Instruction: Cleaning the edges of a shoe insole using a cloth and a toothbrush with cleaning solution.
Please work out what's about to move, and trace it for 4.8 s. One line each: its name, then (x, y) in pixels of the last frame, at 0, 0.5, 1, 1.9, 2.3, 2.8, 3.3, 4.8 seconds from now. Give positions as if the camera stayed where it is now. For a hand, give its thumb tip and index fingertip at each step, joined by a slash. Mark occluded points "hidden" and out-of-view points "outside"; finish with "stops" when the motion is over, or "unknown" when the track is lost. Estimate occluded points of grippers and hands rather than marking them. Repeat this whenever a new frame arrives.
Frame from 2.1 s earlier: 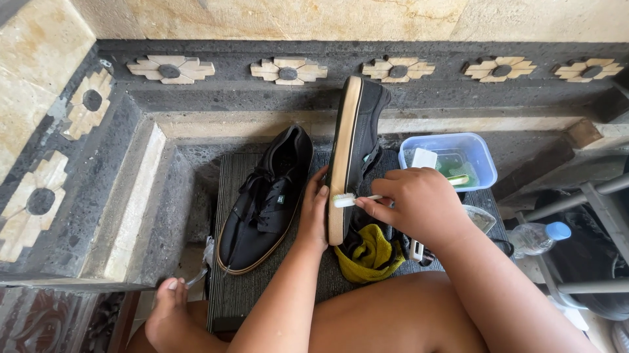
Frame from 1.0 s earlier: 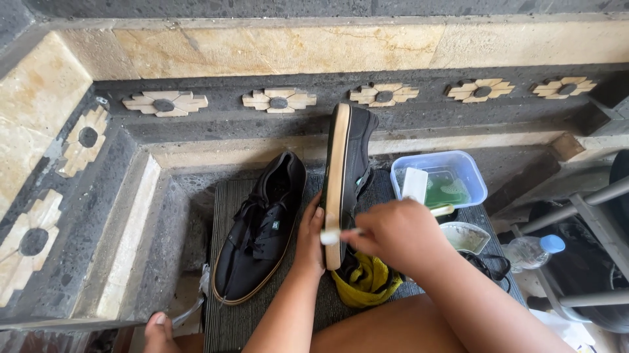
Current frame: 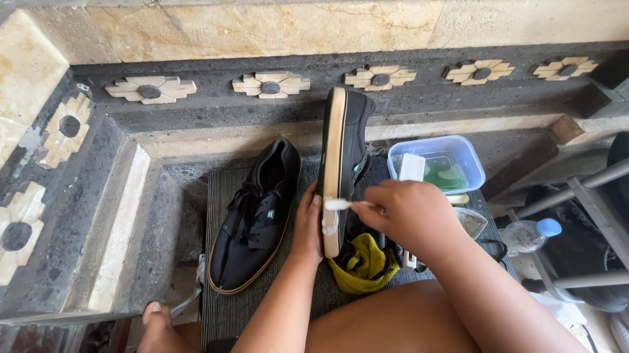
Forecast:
white and green toothbrush: (371, 205) (361, 207) (397, 191) (392, 214) (387, 215) (373, 234) (379, 229) (382, 229)
left hand: (317, 198)/(319, 181) (315, 196)/(319, 182) (323, 183)/(343, 188) (324, 199)/(353, 200) (323, 200)/(351, 197) stops
right hand: (358, 204)/(381, 218) (354, 206)/(372, 217) (386, 189)/(402, 210) (366, 214)/(410, 230) (365, 213)/(408, 232) (354, 243)/(391, 254) (364, 241)/(395, 244) (358, 238)/(391, 242)

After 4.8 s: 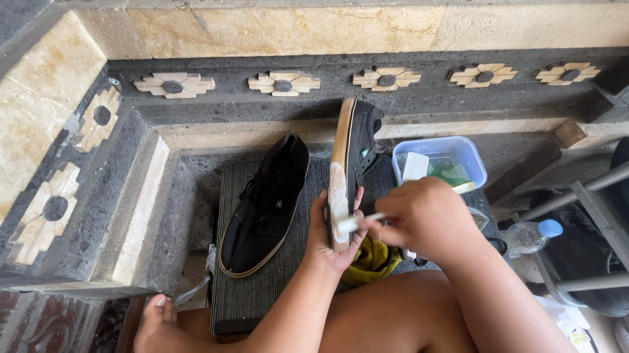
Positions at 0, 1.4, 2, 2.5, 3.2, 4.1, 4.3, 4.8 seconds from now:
black sneaker with tan sole: (348, 171) (353, 155) (355, 150) (353, 149) (353, 149) (356, 156) (355, 158) (351, 167)
white and green toothbrush: (383, 215) (402, 203) (403, 209) (410, 198) (391, 201) (402, 199) (403, 209) (384, 209)
left hand: (330, 193)/(353, 190) (333, 163)/(348, 168) (335, 157)/(351, 165) (333, 160)/(350, 164) (333, 160)/(355, 165) (337, 169)/(358, 171) (334, 174)/(356, 175) (333, 188)/(355, 185)
right hand: (361, 222)/(392, 228) (371, 213)/(422, 213) (367, 218)/(413, 219) (378, 208)/(423, 210) (359, 211)/(405, 213) (373, 202)/(421, 217) (377, 213)/(426, 226) (358, 212)/(397, 226)

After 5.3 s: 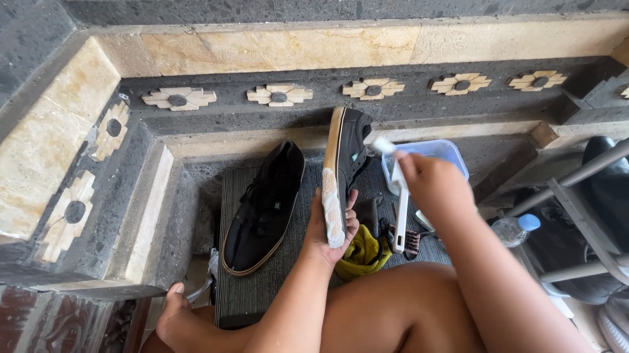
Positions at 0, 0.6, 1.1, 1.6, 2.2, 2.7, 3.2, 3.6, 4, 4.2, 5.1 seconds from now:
black sneaker with tan sole: (341, 173) (344, 157) (345, 167) (344, 171) (343, 176) stops
white and green toothbrush: (403, 157) (413, 163) (412, 161) (420, 154) (392, 171) (394, 182) (383, 182) (382, 190) (383, 188) (376, 195) (388, 194)
left hand: (320, 189)/(346, 189) (326, 180)/(344, 173) (333, 179)/(331, 170) (333, 184)/(330, 175) (332, 188)/(335, 179) (334, 190)/(336, 182) (331, 192)/(339, 187) (329, 188)/(346, 195) stops
right hand: (399, 162)/(401, 167) (418, 176)/(413, 167) (421, 169)/(423, 166) (424, 158)/(426, 159) (380, 165)/(398, 185) (369, 182)/(402, 197) (355, 184)/(388, 195) (362, 193)/(394, 201) (363, 189)/(393, 200) (353, 192)/(380, 203) (367, 200)/(387, 208)

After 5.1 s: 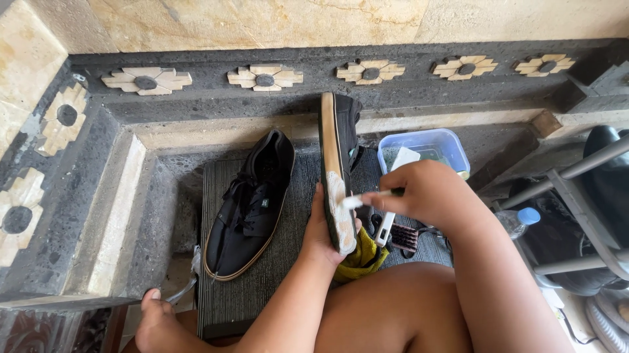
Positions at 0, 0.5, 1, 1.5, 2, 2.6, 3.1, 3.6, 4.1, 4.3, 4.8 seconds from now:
white and green toothbrush: (392, 192) (386, 202) (391, 218) (390, 210) (388, 221) (382, 230) (392, 210) (388, 222) (392, 211) (391, 209) (389, 219)
right hand: (369, 199)/(391, 207) (363, 210)/(378, 214) (371, 230)/(377, 228) (369, 217)/(372, 217) (370, 233)/(374, 234) (368, 240)/(365, 237) (373, 221)/(370, 223) (373, 235)/(379, 241) (373, 224)/(373, 227) (375, 221)/(374, 225) (370, 228)/(366, 232)

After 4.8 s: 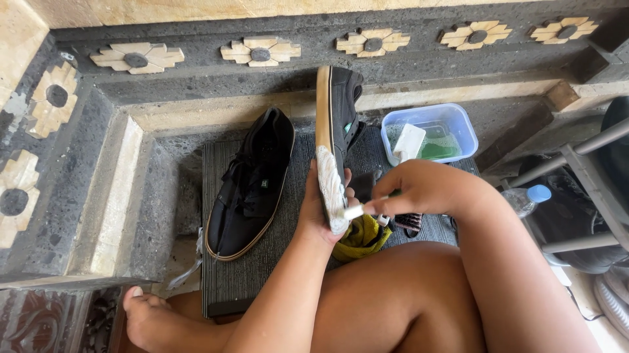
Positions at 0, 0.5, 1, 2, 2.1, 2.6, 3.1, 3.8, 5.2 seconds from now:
white and green toothbrush: (391, 198) (385, 169) (388, 173) (389, 169) (386, 161) (384, 182) (374, 181) (371, 193) (387, 193)
right hand: (371, 208)/(368, 212) (362, 168)/(374, 185) (367, 176)/(389, 191) (365, 173)/(398, 188) (360, 164)/(393, 180) (359, 187)/(388, 201) (358, 177)/(369, 196) (358, 190)/(356, 203) (371, 203)/(368, 204)

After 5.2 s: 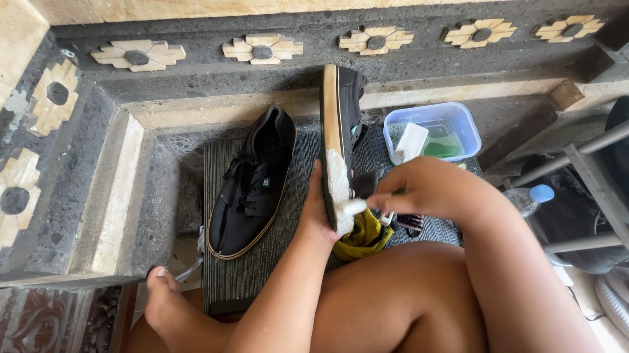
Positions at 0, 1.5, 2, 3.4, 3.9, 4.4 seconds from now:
black sneaker with tan sole: (338, 147) (339, 146) (337, 146) (323, 144) stops
white and green toothbrush: (391, 194) (426, 134) (405, 140) (426, 162) stops
yellow and dark grey cloth: (364, 234) (364, 234) (364, 234) (364, 234) (357, 234) (369, 215)
left hand: (320, 162)/(345, 169) (319, 160)/(345, 168) (316, 160)/(344, 167) (297, 159)/(321, 167) (306, 154)/(322, 168) (304, 157)/(328, 169)
right hand: (374, 204)/(371, 205) (428, 139)/(429, 138) (407, 142)/(405, 141) (347, 211)/(346, 184) (314, 248)/(335, 213) (351, 187)/(358, 170)

